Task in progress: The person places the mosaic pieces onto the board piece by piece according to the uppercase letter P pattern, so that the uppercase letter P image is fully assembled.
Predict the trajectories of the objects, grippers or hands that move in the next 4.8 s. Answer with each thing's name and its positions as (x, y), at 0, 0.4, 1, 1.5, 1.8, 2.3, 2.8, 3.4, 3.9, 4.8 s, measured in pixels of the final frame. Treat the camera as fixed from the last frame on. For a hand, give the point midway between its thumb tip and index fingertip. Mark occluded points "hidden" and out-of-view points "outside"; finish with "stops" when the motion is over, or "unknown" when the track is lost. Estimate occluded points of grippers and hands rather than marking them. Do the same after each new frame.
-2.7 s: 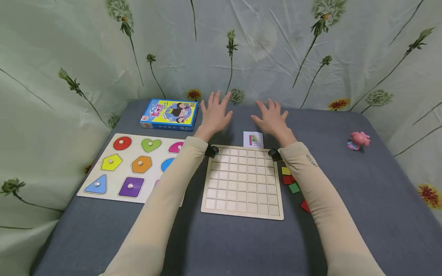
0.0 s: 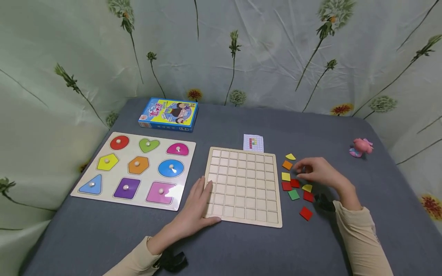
red square mosaic tile: (295, 183) (295, 183) (295, 182) (295, 178) (293, 176) (289, 172) (282, 169) (275, 166) (263, 165) (243, 164)
right hand: (296, 176) (294, 183) (295, 185) (294, 181) (293, 179) (288, 176) (281, 173) (273, 168) (260, 168) (241, 166)

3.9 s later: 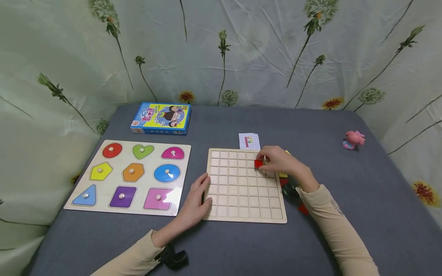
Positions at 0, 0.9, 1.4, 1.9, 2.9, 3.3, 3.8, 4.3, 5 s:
red square mosaic tile: (259, 164) (240, 164) (235, 162) stops
left hand: (208, 188) (208, 190) (213, 198) stops
right hand: (256, 166) (238, 166) (233, 164) (230, 163) (257, 163) (275, 164) (288, 163) (299, 168) (303, 174)

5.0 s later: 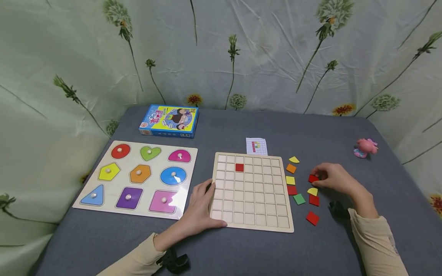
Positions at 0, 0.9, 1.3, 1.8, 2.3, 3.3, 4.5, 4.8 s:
red square mosaic tile: (314, 179) (308, 176) (302, 173) (289, 170) (280, 171) (264, 175) (246, 177) (242, 176)
right hand: (312, 181) (307, 179) (301, 176) (287, 173) (278, 173) (261, 177) (242, 179) (239, 179)

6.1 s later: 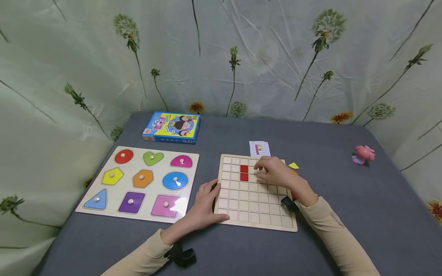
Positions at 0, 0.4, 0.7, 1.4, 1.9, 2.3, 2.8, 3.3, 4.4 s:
red square mosaic tile: (294, 195) (294, 195) (294, 195) (295, 194) (295, 193) (295, 194) (295, 192) (292, 187) (264, 187)
right hand: (254, 174) (268, 174) (276, 178) (292, 193) (292, 196) (293, 197) (294, 196) (290, 191) (262, 190)

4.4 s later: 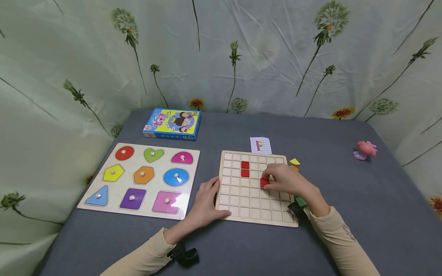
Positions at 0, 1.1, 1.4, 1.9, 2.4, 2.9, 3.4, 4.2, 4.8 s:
red square mosaic tile: (264, 183) (248, 183) stops
right hand: (263, 186) (245, 185) (243, 185) (242, 185) (246, 183) (263, 183) (284, 183) (307, 193) (314, 202)

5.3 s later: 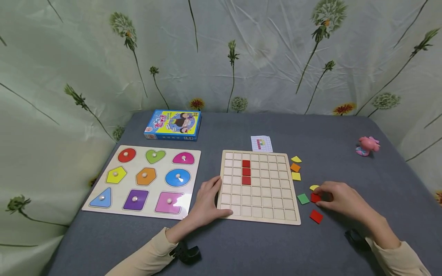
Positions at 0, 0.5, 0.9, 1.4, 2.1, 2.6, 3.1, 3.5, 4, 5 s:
red square mosaic tile: (316, 198) (310, 195) (302, 193) (292, 192) (280, 191) (269, 190) (261, 191) (255, 192) (251, 191) (245, 191)
right hand: (314, 202) (308, 197) (301, 196) (290, 196) (278, 195) (267, 193) (258, 194) (253, 194) (249, 194) (244, 196)

